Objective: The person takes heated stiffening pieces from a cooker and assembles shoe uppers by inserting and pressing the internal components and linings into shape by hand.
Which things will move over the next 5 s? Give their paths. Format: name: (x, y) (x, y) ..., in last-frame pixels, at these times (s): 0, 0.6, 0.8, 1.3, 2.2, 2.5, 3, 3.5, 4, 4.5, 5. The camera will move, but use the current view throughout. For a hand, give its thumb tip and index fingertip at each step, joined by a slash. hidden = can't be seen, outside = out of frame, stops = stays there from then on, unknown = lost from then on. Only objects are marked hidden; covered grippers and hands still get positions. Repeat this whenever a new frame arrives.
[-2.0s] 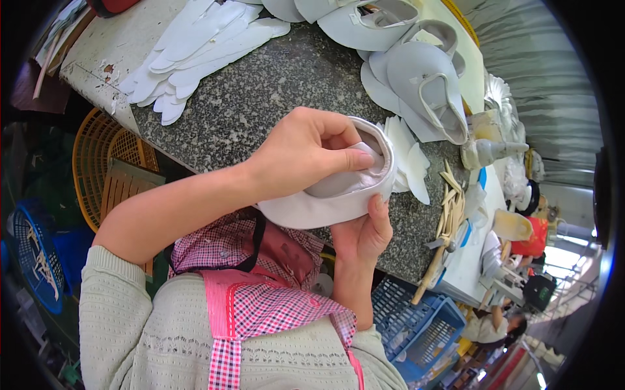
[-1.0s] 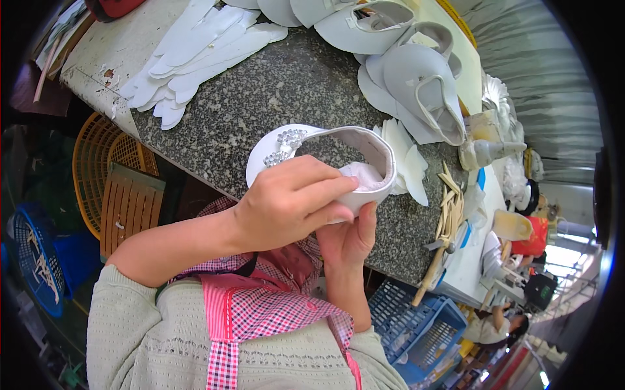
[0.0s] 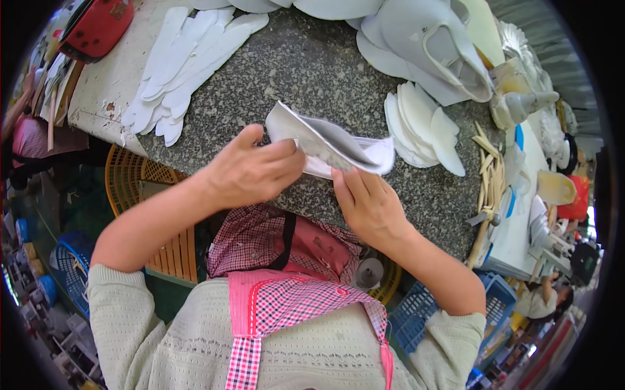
white shoe upper with rhinestone bow: (330, 148) (349, 138) (353, 120) (344, 97) (280, 123) (313, 112) (315, 130) (316, 133) (316, 127) (315, 133) (313, 126)
left hand: (286, 173)/(299, 163) (300, 179)/(318, 158) (303, 156)/(319, 133) (302, 179)/(332, 175) (237, 181)/(258, 165) (281, 165)/(296, 147) (286, 179)/(295, 164) (286, 185)/(294, 167) (297, 184)/(311, 168) (303, 148)/(304, 146) (314, 176)/(326, 153)
right hand: (350, 198)/(344, 175) (356, 192)/(352, 160) (358, 173)/(356, 139) (413, 147)/(389, 122) (347, 105)/(340, 95) (315, 163)/(303, 136) (324, 191)/(324, 162) (331, 158)/(333, 135) (342, 179)/(340, 154) (330, 211)/(334, 181) (326, 209)/(331, 175)

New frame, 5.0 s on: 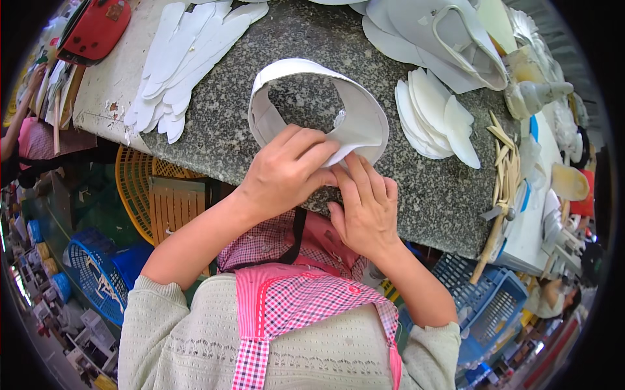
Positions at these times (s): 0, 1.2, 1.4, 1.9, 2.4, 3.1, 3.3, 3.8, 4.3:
white shoe upper with rhinestone bow: (318, 117) (320, 114) (326, 116) (330, 106) (323, 115) (381, 224) (379, 262) hidden hidden
white shoe upper with loose lining: (447, 34) (447, 34) (447, 34) (447, 34) (447, 34) (447, 34) (447, 34) (447, 34) (459, 43)
left hand: (322, 170)/(333, 146) (310, 177)/(323, 153) (295, 177)/(314, 156) (278, 154)/(294, 131) (247, 141)/(276, 133) (360, 177)/(373, 86) (386, 228)/(388, 209) (365, 68)/(369, 59) (482, 29)/(493, 27)
right hand: (335, 204)/(339, 168) (354, 179)/(346, 154) (372, 179)/(357, 156) (305, 149)/(305, 117) (344, 217)/(331, 166) (397, 216)/(393, 191) (407, 247)/(419, 246) (382, 271)/(384, 242) (501, 43)/(504, 35)

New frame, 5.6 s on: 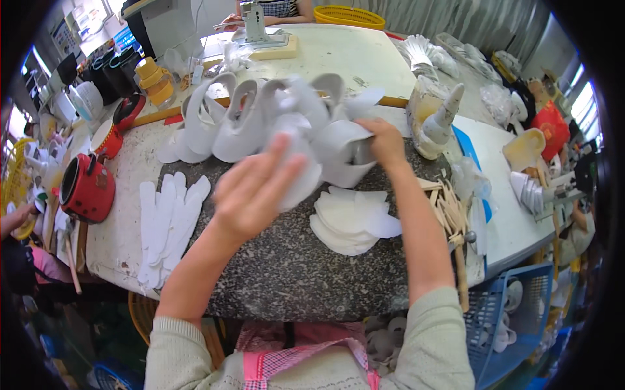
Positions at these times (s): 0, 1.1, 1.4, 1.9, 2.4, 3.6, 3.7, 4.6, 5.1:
white shoe upper with loose lining: (293, 146) (257, 257) (274, 251) (269, 246) (269, 246) (272, 255) (274, 253) (279, 251) (274, 246)
white shoe upper with tape tab: (347, 151) (350, 166) stops
white crescent toe stiffener: (371, 222) (371, 222) (371, 222) (379, 229) (302, 243) (289, 331) (291, 330) (294, 325) (287, 324)
left hand: (270, 179)/(285, 157) (265, 285)/(258, 270) (255, 281)/(257, 268) (341, 280)/(350, 253) (278, 250)/(288, 241) (286, 288)/(290, 274) (285, 287)/(288, 275) (288, 274)/(287, 270) (294, 274)/(295, 267)
right hand: (376, 137)/(362, 124) (281, 279)/(276, 266) (287, 282)/(277, 271) (393, 221)/(402, 204) (346, 268)/(360, 241) (314, 330)/(317, 320) (314, 330)/(316, 321) (311, 326)/(317, 318) (316, 323)/(319, 314)

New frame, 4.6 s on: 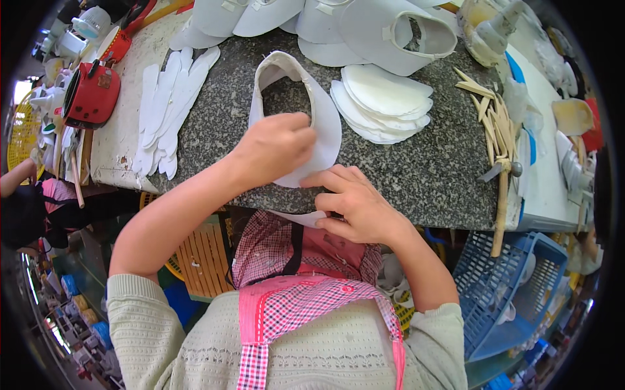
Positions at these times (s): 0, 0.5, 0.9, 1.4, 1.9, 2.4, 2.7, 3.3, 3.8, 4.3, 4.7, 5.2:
white shoe upper with loose lining: (296, 119) (290, 116) (299, 117) (293, 117) (293, 118) (289, 118) (289, 118) (289, 118) (286, 117) (256, 123) (292, 171) (271, 128)
white crescent toe stiffener: (303, 218) (294, 217) (297, 219) (301, 217) (307, 220) (324, 212) (306, 188) (307, 161) (300, 160) (301, 178) (305, 250) (297, 153)
left hand: (303, 151)/(303, 145) (311, 154)/(313, 146) (316, 151)/(314, 144) (298, 134)/(298, 132) (249, 261)/(239, 268) (268, 238)/(266, 208) (273, 186)/(268, 187) (277, 158)/(274, 160) (270, 153)/(286, 126) (271, 177)/(279, 174) (191, 190)/(206, 129) (236, 130)/(240, 98)
right hand: (324, 224)/(333, 214) (330, 221)/(336, 209) (334, 222)/(340, 210) (326, 219)/(334, 212) (345, 222)/(351, 212) (366, 213)/(366, 212) (342, 172)/(352, 175) (334, 145)/(351, 143) (336, 139)/(363, 134) (334, 178)/(311, 117) (378, 159)/(347, 161) (336, 165)/(345, 140)

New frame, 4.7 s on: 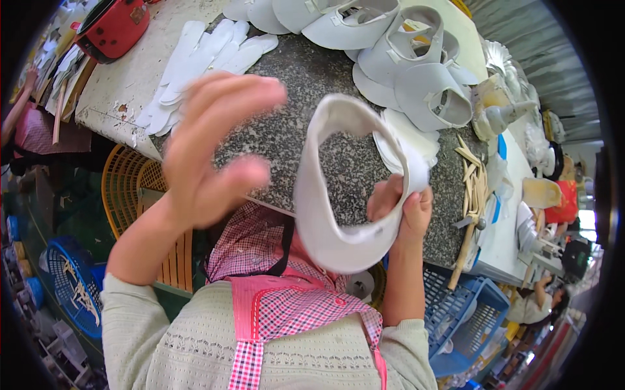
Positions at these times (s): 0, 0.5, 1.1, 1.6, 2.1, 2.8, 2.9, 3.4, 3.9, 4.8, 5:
white shoe upper with loose lining: (356, 185) (334, 140) (382, 133) (392, 153) (398, 143) (369, 126) (357, 138) (356, 158) (366, 161) (356, 152) (358, 159)
white crescent toe stiffener: (344, 253) (349, 169) hidden hidden hidden hidden hidden hidden hidden hidden hidden
left hand: (277, 175)/(290, 118) (284, 126)/(309, 99) (336, 188)/(347, 141) (339, 148)/(344, 128) (345, 138)/(355, 119) (300, 96)/(306, 97) (307, 133)/(318, 128) (334, 147)/(325, 150) (345, 133)/(338, 136) (341, 149)/(320, 155) (337, 139)/(322, 150)
right hand: (416, 194)/(389, 188) (368, 187)/(383, 170) (360, 162)/(356, 144) (349, 160)/(350, 149) (361, 157)/(360, 143) (409, 176)/(400, 144) (386, 180)/(381, 156) (356, 207)/(358, 155) (375, 199)/(364, 151) (346, 175)/(347, 158) (347, 178)/(349, 167)

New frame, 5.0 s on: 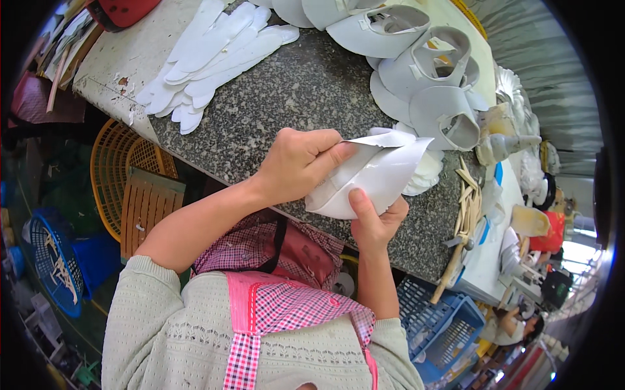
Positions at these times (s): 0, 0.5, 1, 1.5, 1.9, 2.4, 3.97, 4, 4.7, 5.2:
white shoe upper with loose lining: (369, 174) (364, 177) (335, 188) (341, 125) (348, 136) stops
soft white heel stiffener strip: hidden hidden hidden hidden hidden hidden hidden hidden outside (449, 164)
left hand: (351, 150)/(333, 159) (352, 142)/(352, 137) (327, 153)/(327, 157) (190, 71)/(194, 60) (192, 80)/(193, 75) (197, 70)/(192, 68) outside outside unknown
right hand: (355, 191)/(358, 180) (341, 196)/(345, 183) (316, 222)/(318, 214) (330, 160)/(359, 131) (214, 127)/(217, 89) (199, 108)/(207, 71) (187, 132)/(185, 93) (187, 131)/(185, 93) (226, 74)/(269, 15) (429, 163)/(431, 151)

